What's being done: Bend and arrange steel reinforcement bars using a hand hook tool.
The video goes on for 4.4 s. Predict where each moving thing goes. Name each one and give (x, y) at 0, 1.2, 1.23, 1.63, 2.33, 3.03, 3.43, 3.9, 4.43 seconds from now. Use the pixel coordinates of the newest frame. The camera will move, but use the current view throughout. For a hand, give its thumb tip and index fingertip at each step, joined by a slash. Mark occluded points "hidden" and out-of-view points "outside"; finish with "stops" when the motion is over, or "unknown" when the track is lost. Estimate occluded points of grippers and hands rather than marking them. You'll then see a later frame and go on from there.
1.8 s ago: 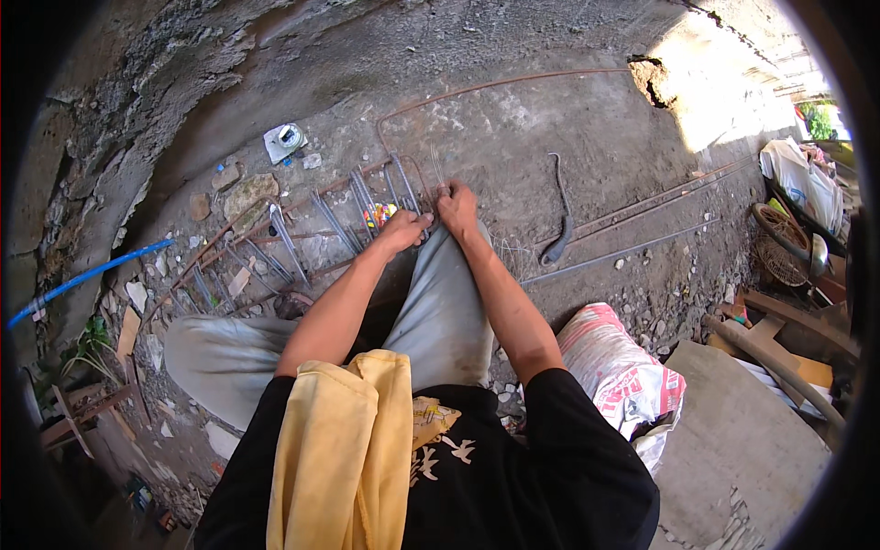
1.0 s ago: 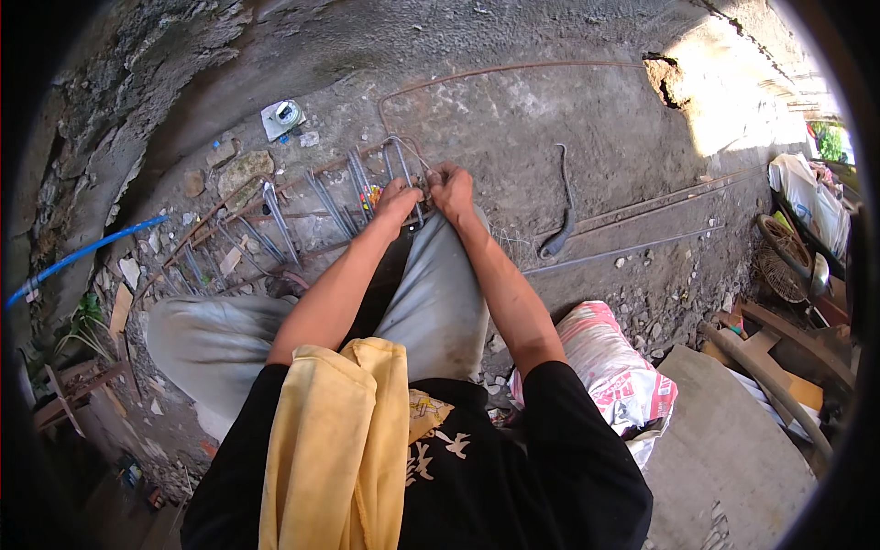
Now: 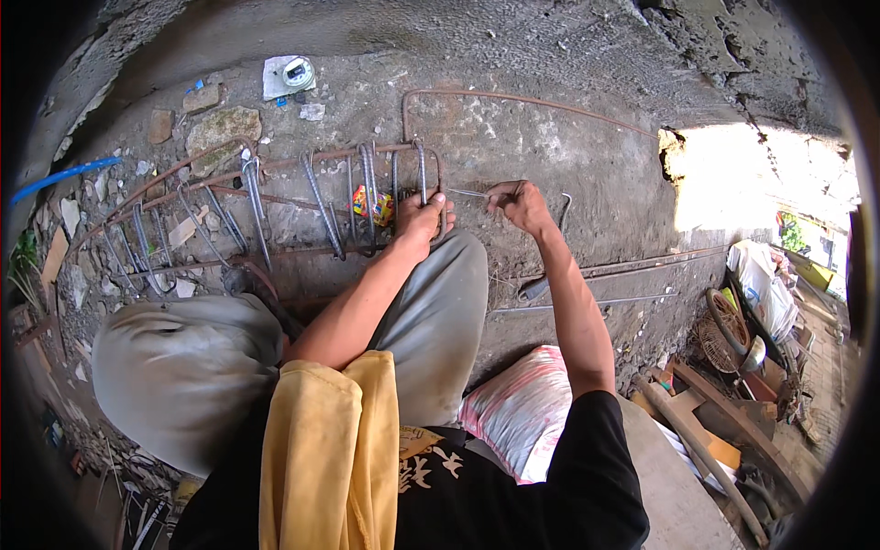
steel hook tool with black handle: (561, 231) (561, 231) (561, 231) (570, 247) (553, 208) (540, 193) (538, 182) (535, 181) (547, 205)
left hand: (443, 195)/(445, 194) (453, 191)/(456, 198) (453, 190)/(456, 197) (453, 189)/(457, 194) (450, 189)/(456, 194) (454, 190)/(457, 198) (457, 191)/(461, 198) (460, 189)/(466, 199) (464, 190)/(466, 202)
right hand: (502, 203)/(491, 197) (468, 196)/(479, 199) (474, 197)/(488, 198) (557, 219)/(566, 225) (574, 227)/(570, 208) (571, 205)/(565, 191) (562, 188)/(562, 178) (558, 191)/(552, 173) (560, 215)/(560, 211)

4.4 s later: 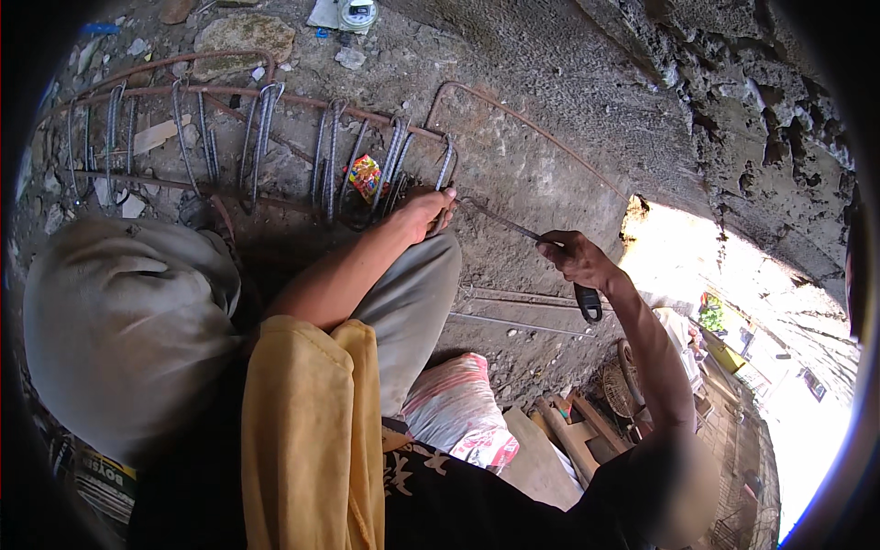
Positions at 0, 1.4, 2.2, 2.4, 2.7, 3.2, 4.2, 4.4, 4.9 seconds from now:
steel hook tool with black handle: (533, 236) (529, 252) (542, 221) (539, 221) (536, 217) (528, 246) (548, 226) (552, 213) (552, 225)
left hand: (456, 192)/(453, 204) (452, 189)/(449, 202) (450, 188)/(447, 199) (455, 186)/(450, 201) (461, 179)/(451, 198) (463, 184)/(454, 198) (421, 232)/(409, 216) (421, 234)/(407, 220) (432, 234)/(421, 224)
right hand: (543, 249)/(541, 245) (538, 268)/(542, 268) (548, 239)/(548, 228) (546, 241)/(546, 232) (539, 236)/(540, 229) (531, 256)/(536, 253) (552, 232)/(563, 220) (554, 219)/(564, 214) (552, 230)/(561, 235)

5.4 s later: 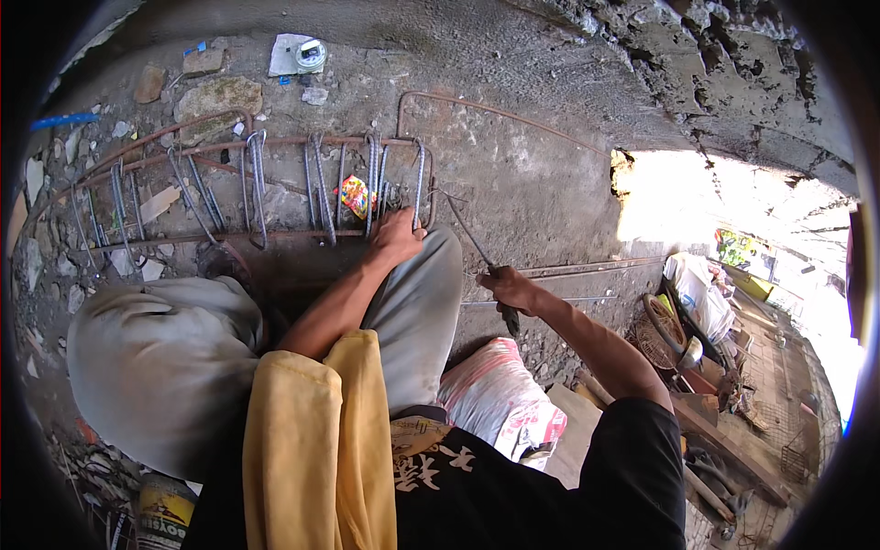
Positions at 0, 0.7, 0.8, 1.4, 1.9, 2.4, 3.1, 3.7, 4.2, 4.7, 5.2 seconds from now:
steel hook tool with black handle: (487, 260) (517, 226) (512, 246) (495, 257) (514, 267) (501, 266) (504, 268) (498, 267) (504, 269) (511, 276) (521, 280)
rebar cage with stirrups: (256, 190) (260, 182) (259, 182) (250, 180) (262, 177) (253, 179) (265, 176) (257, 169) (260, 175) stops
left hand: (429, 231)/(417, 225) (428, 229)/(417, 223) (428, 229)/(417, 223) (429, 206)/(413, 189) (454, 176)/(440, 176) (449, 177)/(419, 171) (442, 165)/(441, 170) (413, 152)/(439, 136) (403, 164)/(434, 162) (404, 167)/(424, 164) (427, 222)/(401, 212)
right hand: (489, 280)/(500, 285) (522, 238)/(526, 234) (515, 258)/(517, 254) (483, 268)/(486, 269) (466, 272)/(467, 268) (460, 275)/(462, 268) (467, 279)/(469, 269) (456, 271)/(457, 268) (462, 273)/(464, 266) (475, 268)/(477, 266) (499, 266)/(502, 261)

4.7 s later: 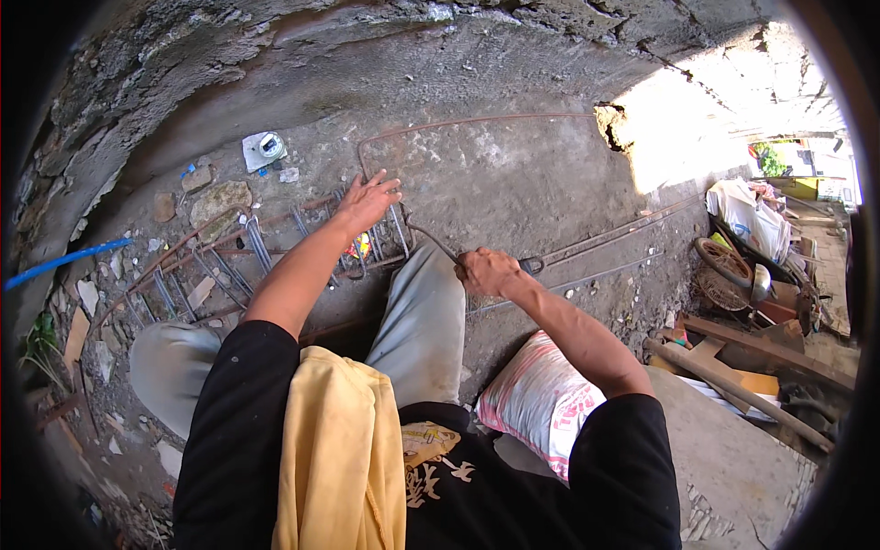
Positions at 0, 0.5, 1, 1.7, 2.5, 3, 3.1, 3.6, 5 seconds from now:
steel hook tool with black handle: (461, 264) (474, 263) (524, 387) (510, 395) (432, 264) (440, 271) stops
rebar cage with stirrups: (264, 256) (262, 261) (260, 247) (257, 234) (257, 240) (259, 246) (262, 242) (268, 238) (279, 240)
left hand: (374, 207)/(393, 198) (415, 246)/(393, 245) (407, 213)/(396, 221) (405, 220)/(397, 217) (395, 231)/(393, 236) (404, 247)/(401, 248) (408, 246)/(405, 246) (414, 233)/(413, 231) (400, 225)/(398, 215)
right hand: (460, 270)/(467, 268) (483, 260)/(488, 255) (504, 381)/(506, 393) (498, 392)/(504, 394) (423, 262)/(428, 258) (380, 225)/(373, 230) (383, 222)/(379, 227) (393, 205)/(402, 207) (442, 234)/(445, 228)

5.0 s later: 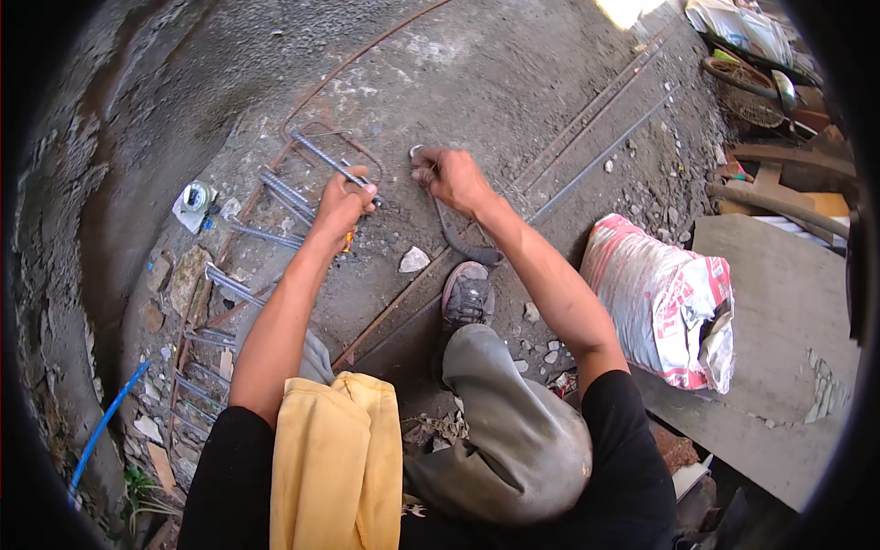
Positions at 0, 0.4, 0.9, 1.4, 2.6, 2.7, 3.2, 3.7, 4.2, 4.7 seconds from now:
thin tie wire: hidden (488, 189) (469, 151) (361, 181) (392, 237) (394, 236) (385, 223) (381, 206) (393, 220) (402, 224)
left hand: (373, 185)/(368, 175) (379, 179)/(371, 171) (360, 160)/(330, 147) (337, 136)/(347, 122) (371, 169)/(359, 177) (384, 178)/(373, 182) (371, 182)/(370, 180) (374, 184)/(375, 181) (373, 182)/(375, 183) (380, 186)/(375, 184)
right hand: (429, 169)/(430, 160) (497, 178)/(505, 176) (474, 126)/(479, 140) (398, 205)/(383, 217) (425, 270)/(418, 275) (419, 267)/(414, 273) (396, 235)/(391, 243) (387, 170)/(378, 221) (384, 196)/(380, 211) (446, 228)/(456, 215)

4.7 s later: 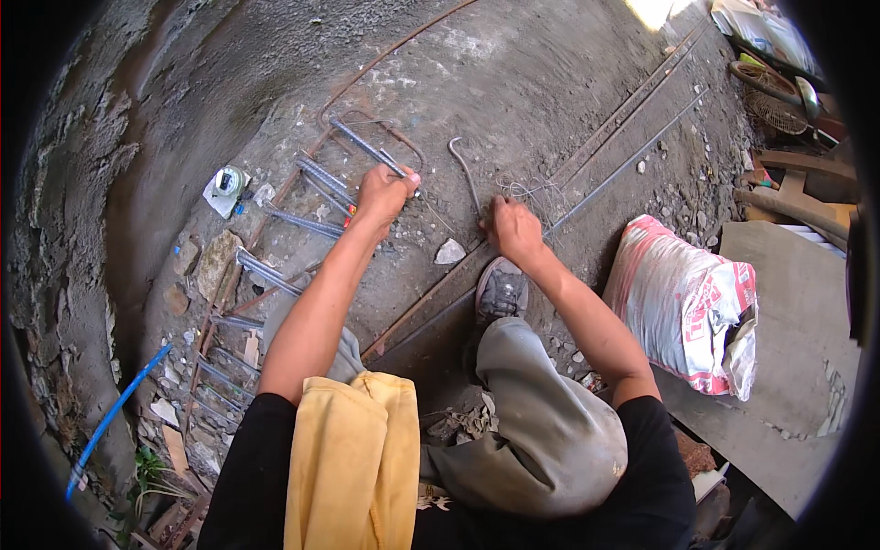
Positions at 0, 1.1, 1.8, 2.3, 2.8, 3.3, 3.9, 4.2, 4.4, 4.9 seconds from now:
steel hook tool with black handle: (481, 216) (491, 231) (479, 257) (480, 257) (486, 250) (491, 244) (499, 243) (488, 242) stops
rebar cage with stirrups: (268, 271) (274, 273) (266, 275) (267, 278) (273, 278) (266, 272) (244, 323) (277, 300) (281, 295) (283, 276)
thin tie wire: (436, 216) (425, 195) (420, 192) (421, 191) (427, 185) (422, 184) hidden hidden hidden (426, 188)
left hand: (414, 178)/(409, 176) (419, 175)/(414, 176) (410, 172)/(408, 173) (407, 210)/(432, 212) (360, 236)/(352, 250) (339, 260)/(336, 254) (294, 335)/(282, 318) (275, 392)/(237, 385) (283, 387)/(260, 383) (258, 395)/(265, 394)
right hand: (479, 222)/(488, 209) (531, 254)/(526, 228) (506, 264)/(493, 274) (510, 258)/(501, 269) (520, 251)/(509, 262) (521, 247)/(509, 259) (538, 242)/(528, 250) (531, 238)/(522, 246) unknown

